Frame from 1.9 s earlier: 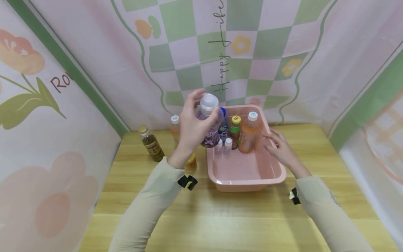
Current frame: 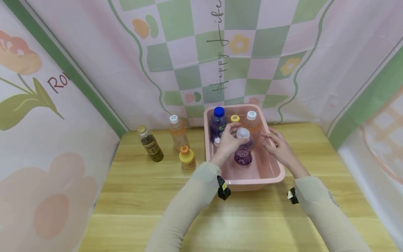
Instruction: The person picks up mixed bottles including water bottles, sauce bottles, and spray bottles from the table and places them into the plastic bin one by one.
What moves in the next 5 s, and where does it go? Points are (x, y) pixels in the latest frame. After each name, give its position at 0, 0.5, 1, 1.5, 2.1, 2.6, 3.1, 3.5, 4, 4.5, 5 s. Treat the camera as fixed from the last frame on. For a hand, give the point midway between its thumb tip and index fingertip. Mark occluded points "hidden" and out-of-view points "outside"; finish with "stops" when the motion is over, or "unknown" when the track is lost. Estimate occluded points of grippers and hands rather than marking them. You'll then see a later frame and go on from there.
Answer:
left hand: (253, 132) (259, 132) (261, 131) (257, 131) (250, 126) (232, 113) (201, 109) (178, 109) (153, 112) (141, 123) (147, 127)

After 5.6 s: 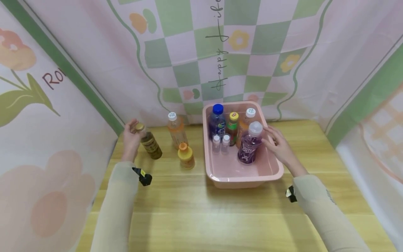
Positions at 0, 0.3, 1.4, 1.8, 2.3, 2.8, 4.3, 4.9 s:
brown tea bottle with gold cap: (149, 142) (149, 142) (149, 144) (148, 145) (140, 140) (144, 126) (211, 120) (228, 133)
left hand: (148, 126) (148, 125) (151, 128) (148, 129) (138, 120) (138, 102) (217, 88) (239, 106)

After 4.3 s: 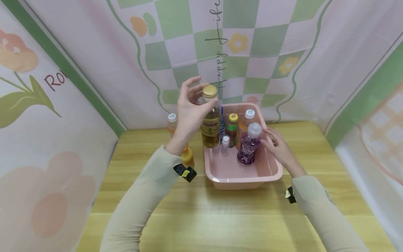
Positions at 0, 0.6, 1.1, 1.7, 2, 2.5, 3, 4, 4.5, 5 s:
brown tea bottle with gold cap: (211, 120) (228, 134) (233, 149) stops
left hand: (217, 89) (239, 107) (246, 128) (246, 137) (245, 135) (246, 131) (241, 126) (190, 109) (179, 112) (180, 114)

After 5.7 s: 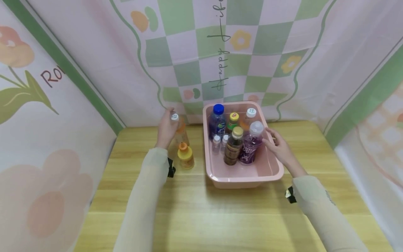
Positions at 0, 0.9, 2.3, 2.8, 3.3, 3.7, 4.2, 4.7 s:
orange drink bottle with white cap: (179, 132) (177, 130) (179, 110) (185, 109) (190, 111) (194, 113) (196, 114) (203, 115)
left hand: (184, 115) (181, 112) (181, 84) (190, 81) (195, 84) (199, 85) (202, 85) (209, 84)

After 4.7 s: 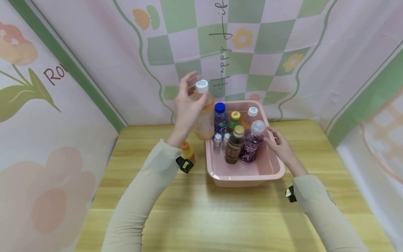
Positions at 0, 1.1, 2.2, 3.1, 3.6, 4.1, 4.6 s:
orange drink bottle with white cap: (204, 113) (218, 121) (221, 130) (221, 135) (222, 143) (221, 147) (220, 152)
left hand: (211, 83) (228, 89) (234, 101) (233, 109) (234, 119) (234, 124) (231, 131)

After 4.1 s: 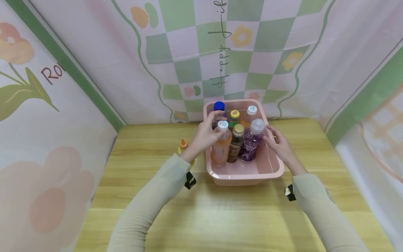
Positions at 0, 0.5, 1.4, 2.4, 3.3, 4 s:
left hand: (233, 123) (230, 130) (228, 130) (219, 129) (193, 127) (190, 138)

